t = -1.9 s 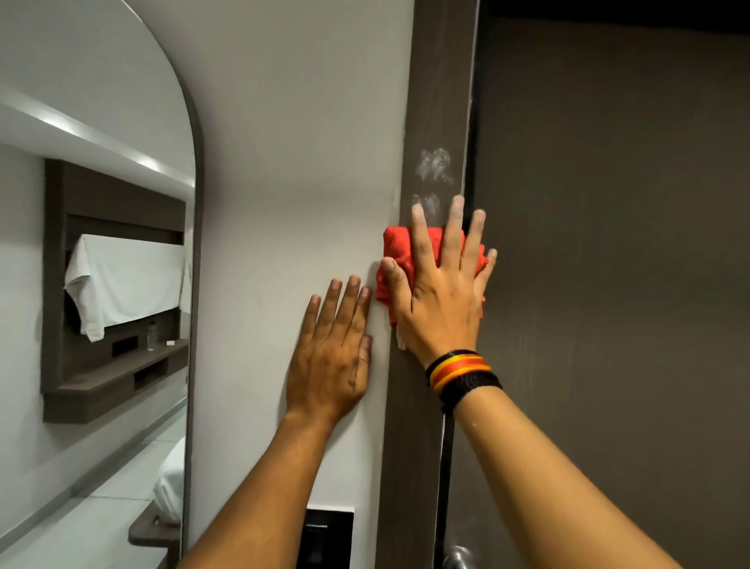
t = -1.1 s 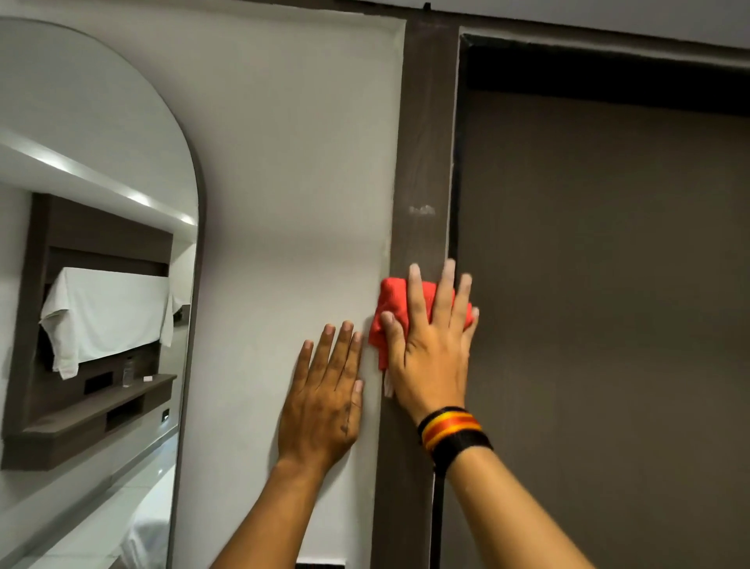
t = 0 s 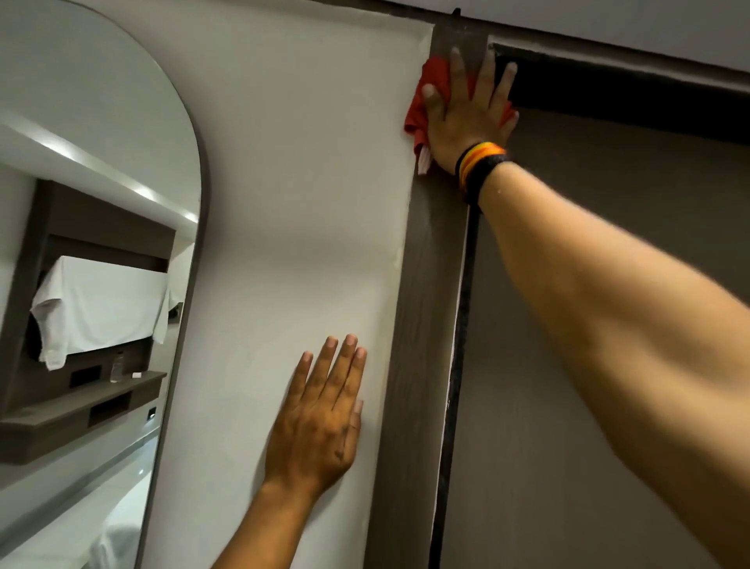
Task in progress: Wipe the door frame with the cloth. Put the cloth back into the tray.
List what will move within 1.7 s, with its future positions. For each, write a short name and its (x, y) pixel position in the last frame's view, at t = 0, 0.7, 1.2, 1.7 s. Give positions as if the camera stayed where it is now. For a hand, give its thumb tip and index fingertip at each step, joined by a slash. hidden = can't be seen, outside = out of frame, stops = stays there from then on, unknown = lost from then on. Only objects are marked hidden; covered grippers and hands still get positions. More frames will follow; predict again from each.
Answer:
red cloth: (446, 102) (406, 524) outside outside
left hand: (356, 399)/(355, 349) (376, 547)/(361, 504) outside outside
right hand: (431, 90)/(459, 56) (377, 535)/(412, 477) outside outside

